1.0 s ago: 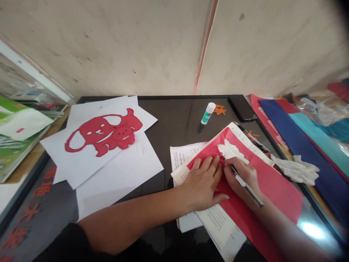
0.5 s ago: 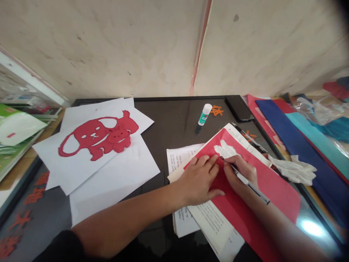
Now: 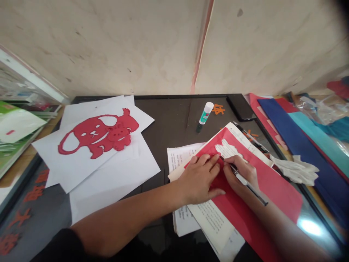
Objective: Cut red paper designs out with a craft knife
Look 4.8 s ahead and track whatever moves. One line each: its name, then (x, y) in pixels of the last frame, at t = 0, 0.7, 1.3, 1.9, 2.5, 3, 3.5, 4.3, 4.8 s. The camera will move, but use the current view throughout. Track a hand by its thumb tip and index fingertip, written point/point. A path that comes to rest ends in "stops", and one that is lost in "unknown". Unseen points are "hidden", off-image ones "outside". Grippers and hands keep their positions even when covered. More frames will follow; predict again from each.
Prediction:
red paper sheet with cutout: (256, 182) (255, 182) (260, 168) (256, 164) (255, 163) (253, 165) stops
pen-style craft knife: (246, 183) (244, 189) (252, 179) (252, 189) (256, 188) (253, 192) (254, 194) (254, 196) (259, 194)
left hand: (226, 194)/(221, 164) (226, 194)/(221, 165) (234, 223)/(217, 185) (224, 188)/(220, 166) (225, 188)/(220, 166) (221, 187)/(220, 167) stops
right hand: (227, 164)/(225, 164) (227, 167)/(226, 170) (231, 166)/(230, 167) (230, 169)/(228, 172) (233, 170)/(231, 175) (230, 171)/(229, 175) stops

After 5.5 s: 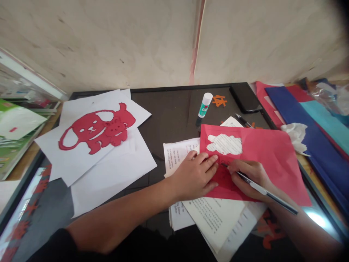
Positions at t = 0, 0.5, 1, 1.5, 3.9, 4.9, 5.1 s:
red paper sheet with cutout: (253, 158) (255, 158) (271, 168) (256, 164) (245, 196) (253, 206) (253, 206)
pen-style craft knife: (262, 191) (264, 192) (268, 168) (286, 202) hidden (270, 171) (269, 171)
stack of printed papers: (210, 202) (210, 202) (210, 202) (215, 194) (190, 201) (198, 212) (198, 212)
left hand: (219, 183)/(218, 165) (219, 183)/(217, 165) (216, 173)/(211, 165) (210, 216)/(202, 196) (196, 164)/(204, 155) (197, 151)/(211, 156) (197, 151)/(210, 157)
right hand: (235, 173)/(233, 178) (234, 175)/(235, 180) (243, 156)/(238, 153) (264, 192)/(253, 181) unknown

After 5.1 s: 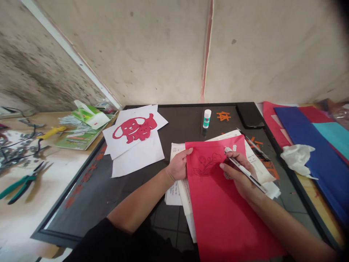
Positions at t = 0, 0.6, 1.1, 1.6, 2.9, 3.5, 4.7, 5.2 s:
red paper sheet with cutout: (229, 198) (231, 202) (227, 202) (207, 204) (196, 204) stops
pen-style craft knife: (245, 172) (251, 170) (249, 168) (249, 181) (240, 158) (238, 159) (240, 158) (237, 153)
left hand: (193, 150)/(202, 156) (194, 152)/(203, 158) (200, 160)/(208, 158) (200, 161)/(202, 151) (211, 189)/(212, 176) stops
right hand: (221, 163)/(227, 157) (226, 161)/(230, 155) (225, 158)/(230, 155) (237, 167)/(231, 162) (220, 163)/(219, 165) (218, 164)/(217, 165) stops

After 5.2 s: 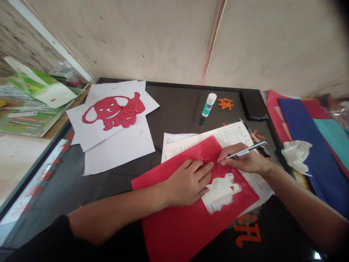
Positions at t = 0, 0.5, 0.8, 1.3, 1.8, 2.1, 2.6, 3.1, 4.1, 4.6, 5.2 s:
pen-style craft knife: (244, 151) (243, 151) (244, 149) (244, 150) (247, 147) (244, 149) (244, 149) (243, 149) (247, 151) (249, 151) (255, 169)
right hand: (220, 164)/(219, 165) (222, 163)/(220, 163) (223, 162)/(221, 163) (224, 162)/(221, 163) (224, 160)/(222, 161) (224, 161)/(222, 162) (224, 162)/(221, 162) (224, 163)/(221, 162) (227, 162)/(224, 163) (228, 162)/(227, 163) (228, 166)/(226, 166)

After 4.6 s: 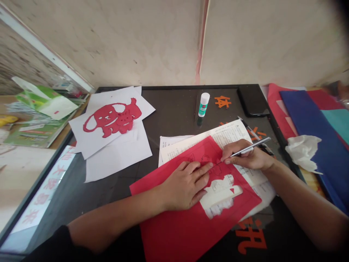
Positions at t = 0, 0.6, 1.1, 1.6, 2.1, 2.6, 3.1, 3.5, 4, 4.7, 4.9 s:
pen-style craft knife: (247, 150) (255, 169) (257, 172) (259, 175) (262, 187) (258, 177) (255, 203) (257, 204) (258, 205) (248, 185) (246, 181)
left hand: (207, 192)/(208, 176) (206, 191)/(207, 178) (206, 191)/(207, 177) (206, 192)/(208, 176) (206, 191)/(209, 177) (207, 191)/(216, 172) (207, 191)/(215, 172) (207, 191)/(215, 173) (207, 191)/(216, 172) (199, 162)/(203, 144) (199, 161)/(203, 139)
right hand: (226, 162)/(225, 164) (226, 167)/(224, 167) (228, 168)/(227, 169) (228, 168)/(228, 171) (229, 171)/(228, 173) (226, 168)/(228, 174) (228, 176)/(227, 179) (229, 178)/(227, 181) (229, 178)/(228, 182) (233, 170)/(236, 166) (232, 170)/(234, 165)

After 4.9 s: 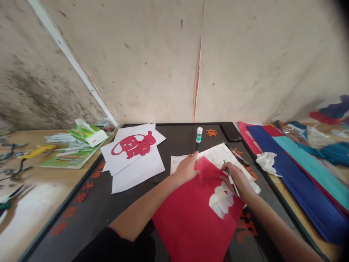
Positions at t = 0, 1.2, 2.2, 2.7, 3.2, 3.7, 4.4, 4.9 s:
red paper sheet with cutout: (199, 210) (208, 202) (207, 202) (207, 197) (209, 201) (217, 197) (212, 192) (211, 190)
pen-style craft knife: (232, 180) hidden (254, 201) (256, 191) (266, 182) (237, 163) (219, 161) (220, 164)
stack of printed papers: (219, 159) (219, 159) (230, 177) (232, 175) (180, 177) stops
left hand: (199, 171)/(201, 155) (192, 167)/(198, 167) (189, 223)/(185, 181) (186, 191)/(178, 164) (200, 200)/(201, 182) (212, 196)/(207, 178) (206, 196)/(203, 176) (205, 196)/(202, 176)

